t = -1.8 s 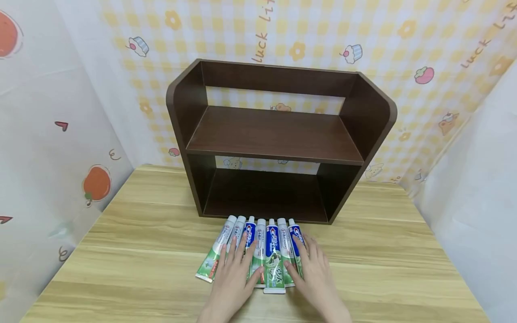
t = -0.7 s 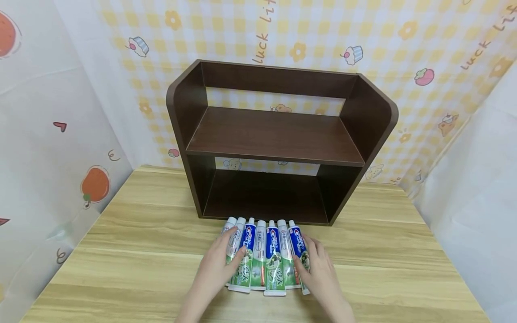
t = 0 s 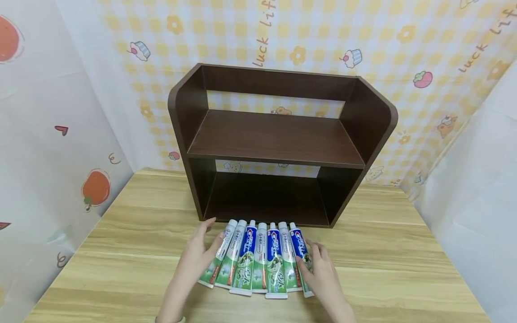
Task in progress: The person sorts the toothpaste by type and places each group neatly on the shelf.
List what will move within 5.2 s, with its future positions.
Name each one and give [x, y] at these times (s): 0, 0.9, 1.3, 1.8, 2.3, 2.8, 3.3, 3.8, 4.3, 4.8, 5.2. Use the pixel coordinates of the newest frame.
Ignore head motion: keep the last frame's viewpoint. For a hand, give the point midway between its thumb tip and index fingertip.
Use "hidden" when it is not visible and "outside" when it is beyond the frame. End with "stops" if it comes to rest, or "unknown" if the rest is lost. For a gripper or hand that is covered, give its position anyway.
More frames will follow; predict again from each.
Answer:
blue and green Crest toothpaste tube: [302, 256] [302, 256] [302, 256] [302, 256] [302, 256] [303, 263] [303, 264] [302, 264] [302, 263] [296, 260] [287, 254]
left hand: [214, 227] [192, 213] [192, 209] [193, 202] [195, 196] stops
right hand: [300, 251] [302, 256] [303, 258] [302, 260] [300, 262] [299, 265] [299, 268] [299, 268] [297, 266] [291, 261] [283, 252]

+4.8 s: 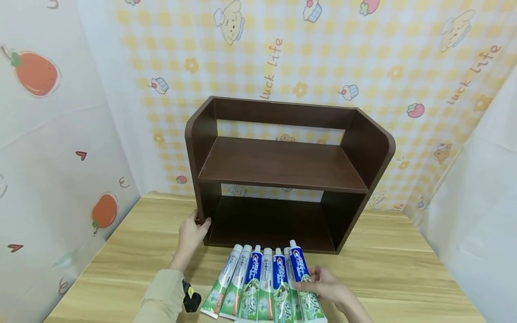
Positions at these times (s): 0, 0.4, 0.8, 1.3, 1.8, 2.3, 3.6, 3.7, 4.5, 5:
blue and green Crest toothpaste tube: [304, 282] [295, 274] [289, 265] [280, 256] [266, 249] [262, 240] [256, 202] [255, 199] [248, 177] [244, 165]
right hand: [298, 285] [290, 275] [283, 264] [274, 255] [259, 247] [255, 237] [248, 201] [248, 198] [242, 176] [237, 165]

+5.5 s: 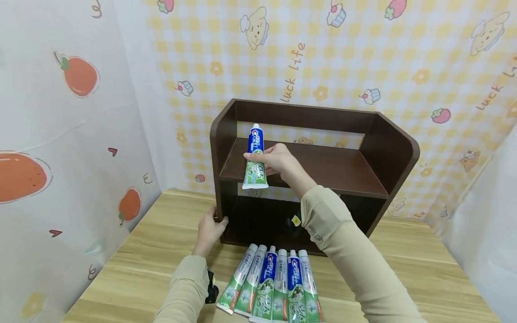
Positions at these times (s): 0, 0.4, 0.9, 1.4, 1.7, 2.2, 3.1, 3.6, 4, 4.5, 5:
right hand: [250, 156] [247, 153] [249, 149] [246, 150] [245, 152] [247, 155] [255, 152] [263, 168] [269, 178] [282, 200] [289, 222]

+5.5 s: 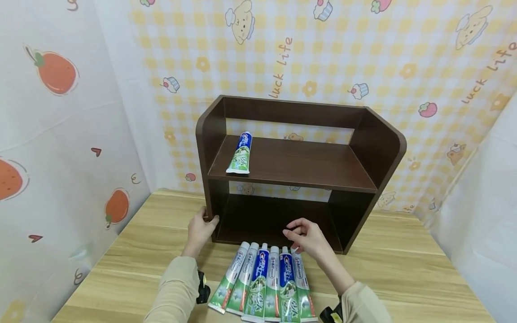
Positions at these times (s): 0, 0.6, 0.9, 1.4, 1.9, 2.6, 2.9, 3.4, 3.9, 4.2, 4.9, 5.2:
silver and green toothpaste tube: [302, 284] [302, 284] [302, 284] [302, 284] [301, 284] [302, 283] [301, 282] [303, 282] [300, 274] [294, 270] [279, 258] [271, 253]
right hand: [283, 232] [290, 248] [293, 254] [299, 265] [298, 275] [298, 277] [298, 277] [299, 274] [296, 266] [291, 261] [274, 249] [267, 245]

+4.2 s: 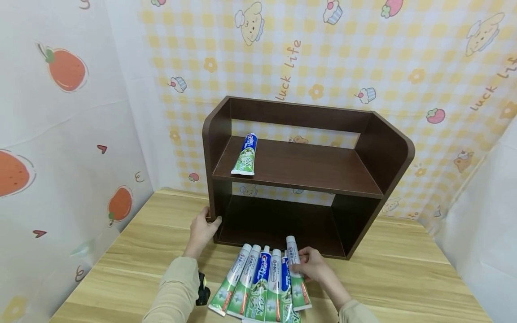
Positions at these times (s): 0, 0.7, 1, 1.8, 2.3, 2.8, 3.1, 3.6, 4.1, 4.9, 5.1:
silver and green toothpaste tube: [296, 274] [281, 261] [274, 256] [263, 242] [257, 235] [253, 228] [251, 226] [247, 223] [246, 222] [244, 218] [241, 218]
right hand: [293, 265] [277, 252] [270, 248] [261, 235] [256, 229] [251, 222] [249, 220] [245, 217] [243, 217] [241, 213] [239, 213]

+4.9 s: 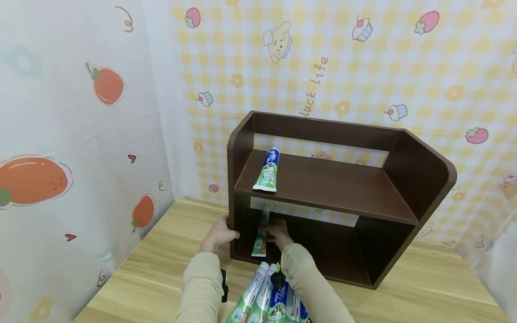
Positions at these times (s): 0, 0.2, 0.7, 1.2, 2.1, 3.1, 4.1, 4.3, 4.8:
blue and green Crest toothpaste tube: [305, 314] [305, 314] [305, 314] [305, 314] [305, 314] [305, 314] [323, 322] stops
right hand: [260, 227] [258, 227] [255, 226] [255, 229] [278, 233] [315, 283] [309, 305] [309, 307] [308, 309]

